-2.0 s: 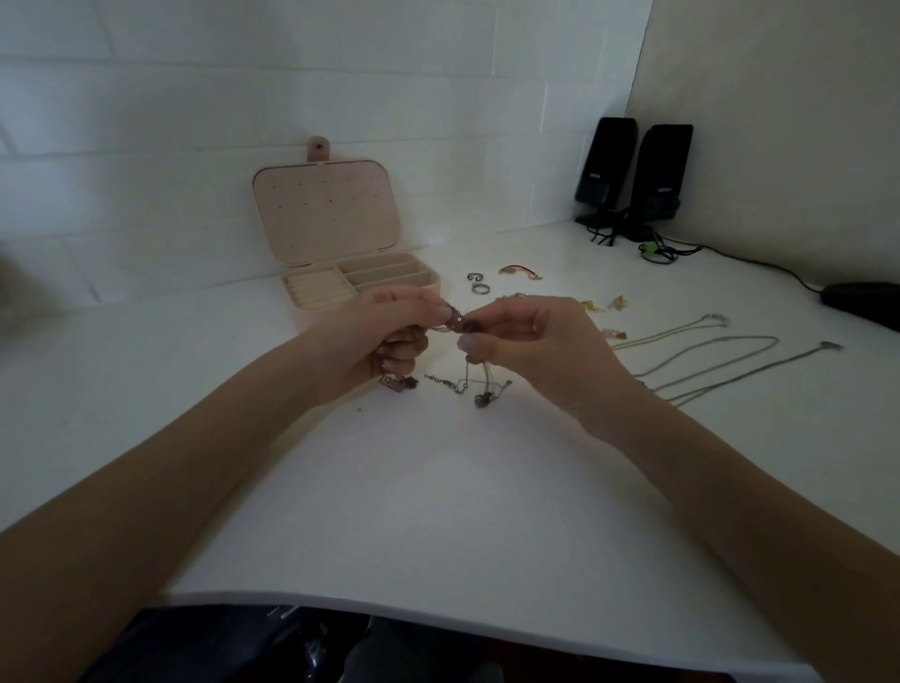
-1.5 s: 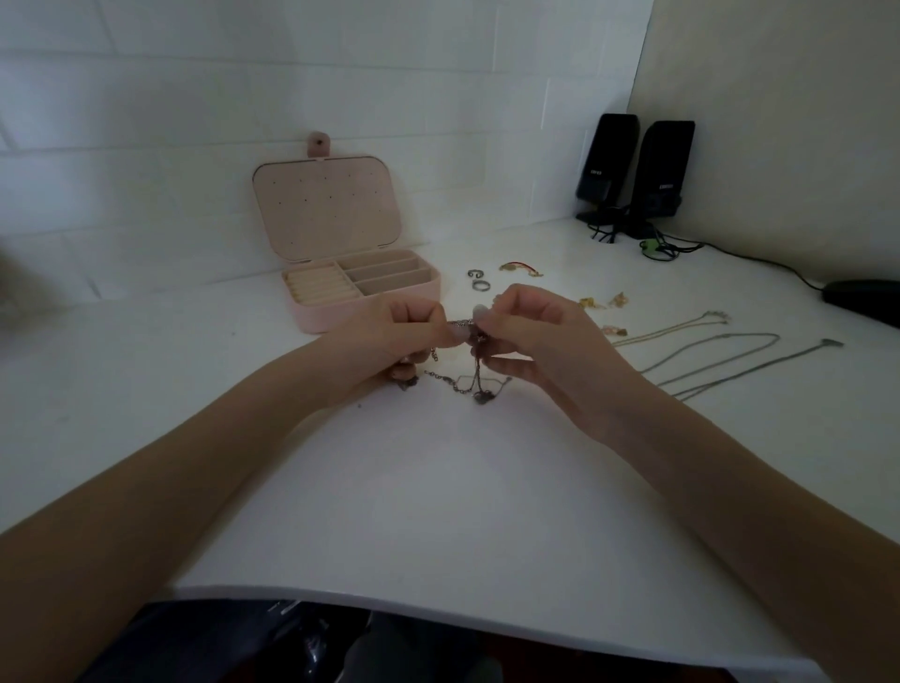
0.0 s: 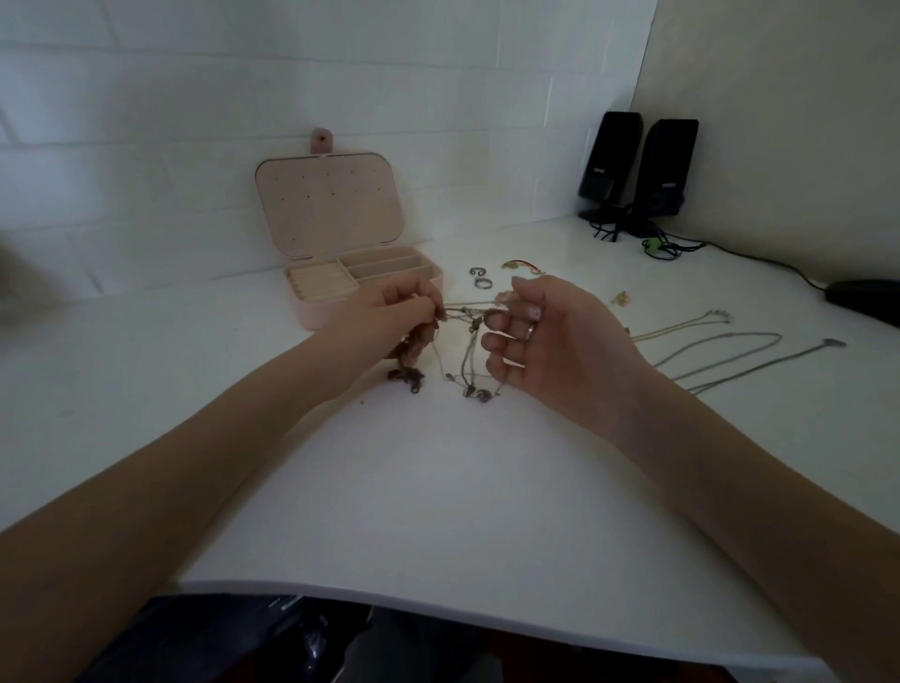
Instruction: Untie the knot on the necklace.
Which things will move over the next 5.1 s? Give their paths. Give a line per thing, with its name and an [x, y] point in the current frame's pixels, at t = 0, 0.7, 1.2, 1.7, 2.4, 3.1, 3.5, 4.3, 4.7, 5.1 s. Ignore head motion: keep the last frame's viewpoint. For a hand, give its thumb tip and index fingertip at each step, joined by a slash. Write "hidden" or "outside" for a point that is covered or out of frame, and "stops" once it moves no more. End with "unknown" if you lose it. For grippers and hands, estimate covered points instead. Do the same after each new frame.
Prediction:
tangled bunch of necklaces: [464, 346] [476, 356] [477, 388] [492, 384] [477, 347] [476, 362] [469, 379] [466, 380] stops
left hand: [425, 315]/[441, 318] [442, 281]/[427, 322] [435, 269]/[425, 317] [477, 374]/[478, 372] [480, 305]/[462, 332] [436, 275]/[412, 284] [451, 270]/[445, 298] [483, 323]/[490, 330] [475, 318]/[472, 319] [482, 332]/[472, 329]
right hand: [503, 286]/[531, 314] [529, 251]/[518, 318] [543, 243]/[472, 352] [530, 304]/[519, 298] [492, 303]/[491, 311] [530, 256]/[543, 295] [527, 246]/[555, 288] [518, 269]/[523, 264] [514, 300]/[504, 291] [477, 316]/[469, 318]

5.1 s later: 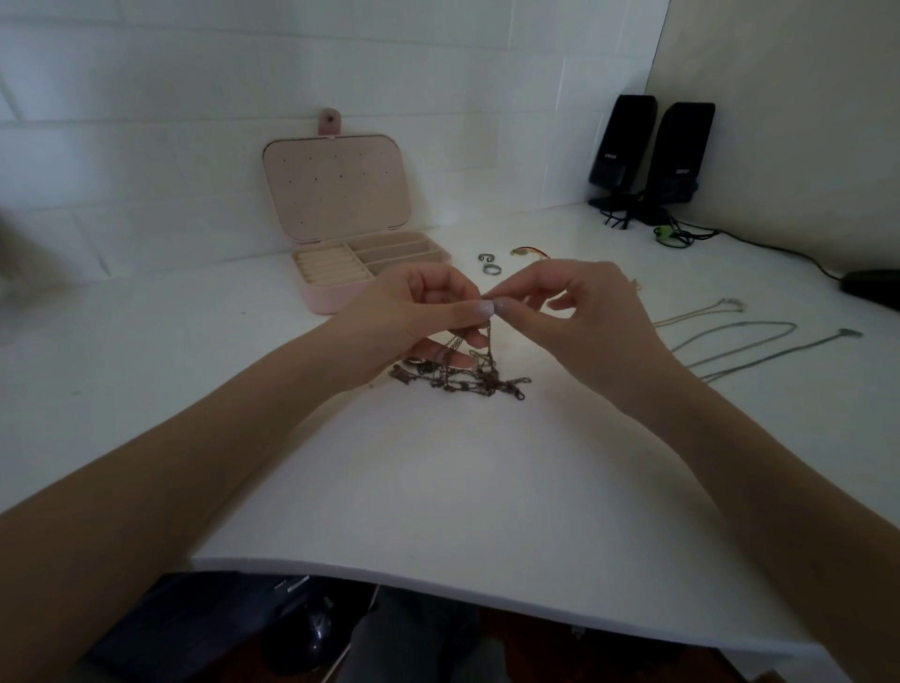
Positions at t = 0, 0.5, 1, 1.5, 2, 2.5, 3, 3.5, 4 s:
left hand: [494, 315]/[483, 313] [497, 330]/[486, 327] [490, 336]/[487, 330] [492, 329]/[492, 332] [490, 340]/[488, 340] [482, 326]/[484, 330] [481, 317]/[486, 338] [472, 308]/[480, 335] [451, 305]/[451, 327]
right hand: [489, 300]/[481, 302] [495, 318]/[498, 322] [506, 312]/[498, 309] [496, 318]/[489, 319] [497, 327]/[501, 327] [494, 314]/[499, 316] [502, 317]/[503, 320] [506, 312]/[506, 313] [528, 282]/[526, 289]

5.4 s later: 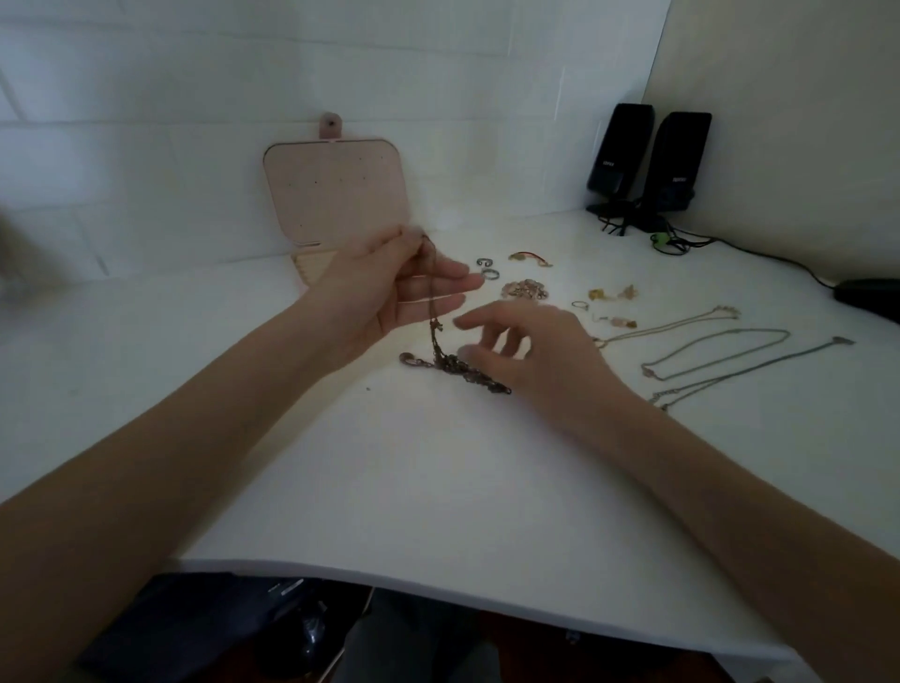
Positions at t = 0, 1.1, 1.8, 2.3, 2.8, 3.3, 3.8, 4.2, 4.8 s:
tangled bunch of necklaces: [447, 355] [463, 361] [472, 360] [469, 362] [471, 362] [471, 362] [473, 361] [463, 363] [472, 364]
left hand: [421, 228]/[439, 251] [431, 248]/[442, 267] [479, 343]/[467, 308] [480, 336]/[469, 313] [473, 325]/[461, 299] [470, 337]/[464, 308] [456, 323]/[469, 299] [419, 278]/[429, 262] [464, 284]/[462, 288]
right hand: [456, 349]/[451, 326] [455, 326]/[462, 338] [484, 311]/[486, 290] [482, 312]/[472, 295] [471, 321]/[482, 328] [479, 317]/[492, 320] [489, 305]/[494, 315] [504, 291]/[496, 306] [526, 277]/[528, 292]

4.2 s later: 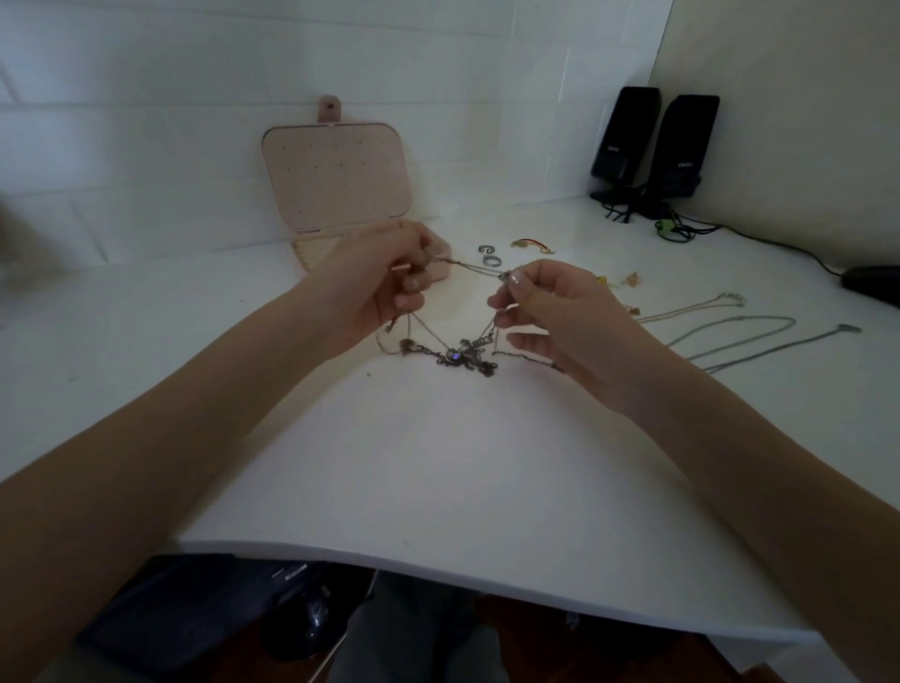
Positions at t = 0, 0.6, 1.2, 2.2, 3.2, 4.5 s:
tangled bunch of necklaces: [464, 349] [472, 351] [471, 336] [491, 353] [439, 352] [430, 364]
silver necklace with nameplate pendant: hidden hidden [593, 290] [539, 273] [590, 272] hidden
left hand: [420, 263]/[430, 247] [465, 269]/[464, 273] [371, 211]/[382, 240] [516, 367]/[515, 358] [448, 237]/[446, 264] [467, 238]/[474, 245]
right hand: [506, 276]/[497, 292] [528, 262]/[530, 277] [649, 212]/[637, 224] [608, 185]/[594, 200] [645, 204]/[646, 204] [437, 331]/[458, 326]

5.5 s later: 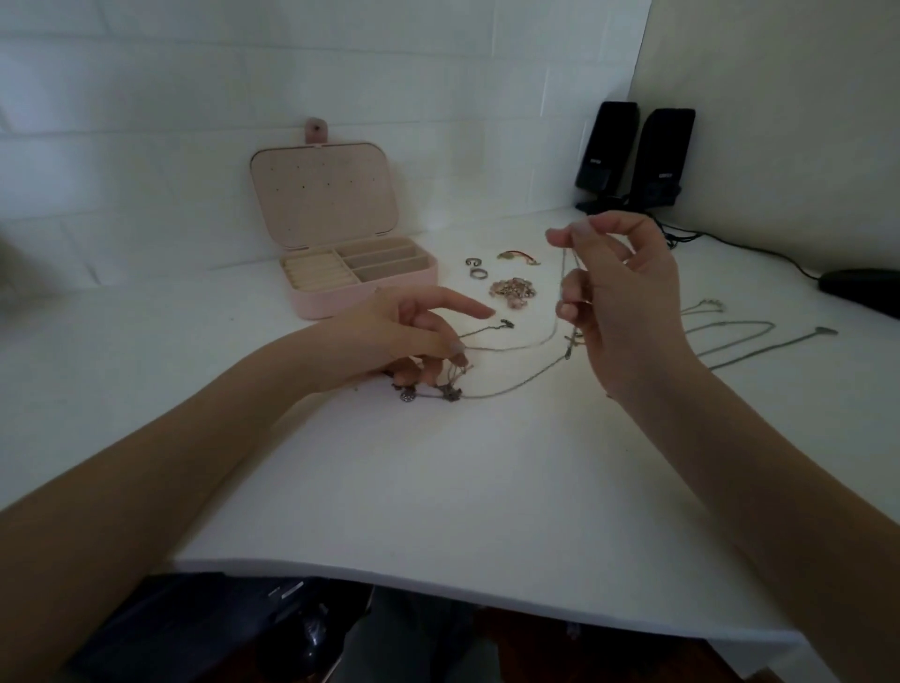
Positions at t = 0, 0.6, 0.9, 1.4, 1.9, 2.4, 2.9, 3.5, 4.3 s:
silver necklace with nameplate pendant: [554, 327] [535, 353] [525, 395] [497, 376] [489, 368] [491, 318] [498, 289] [493, 317] [490, 290]
left hand: [463, 357]/[490, 323] [403, 283]/[420, 278] [435, 320]/[446, 308] [453, 318]/[453, 326] [459, 309]/[463, 320] [419, 280]/[427, 294] [373, 256]/[381, 252] [377, 206]/[383, 228] [380, 226]/[386, 244]
right hand: [575, 226]/[586, 227] [538, 239]/[553, 234] [510, 265]/[505, 285] [479, 309]/[481, 316] [460, 314]/[468, 306] [503, 269]/[503, 271] [507, 285]/[512, 271] [492, 277]/[483, 292] [486, 279]/[497, 291]

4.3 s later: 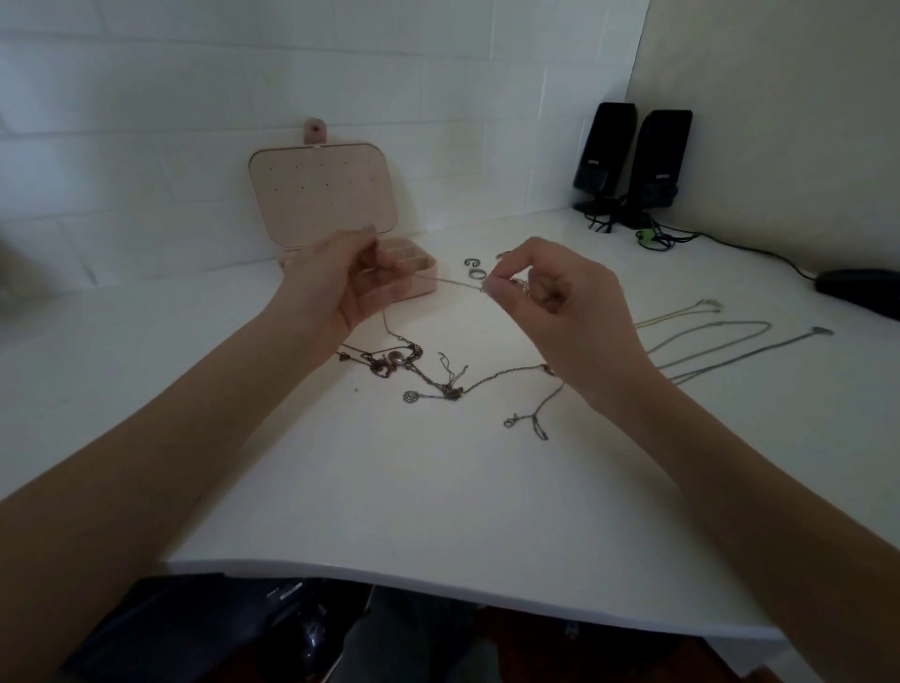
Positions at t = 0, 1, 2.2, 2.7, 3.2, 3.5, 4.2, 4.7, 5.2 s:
tangled bunch of necklaces: [436, 382] [436, 382] [436, 382] [425, 376] [429, 344] [421, 350] [403, 337] [395, 345] [372, 360]
silver necklace with nameplate pendant: [489, 292] [807, 326] [803, 367] [787, 378] stops
left hand: [380, 228]/[386, 246] [647, 385]/[676, 359] [824, 459]/[791, 374] [432, 372]/[440, 357] [422, 352]/[422, 347] [397, 296]/[407, 292] [316, 292]/[371, 274] [347, 285]/[404, 257] [287, 278]/[335, 240]
right hand: [486, 281]/[497, 292] outside [870, 330]/[878, 302] [432, 390]/[425, 337] [445, 286]/[455, 288] [450, 303]/[445, 294] [505, 277]/[475, 267] [385, 325]/[378, 332] [476, 232]/[474, 259]

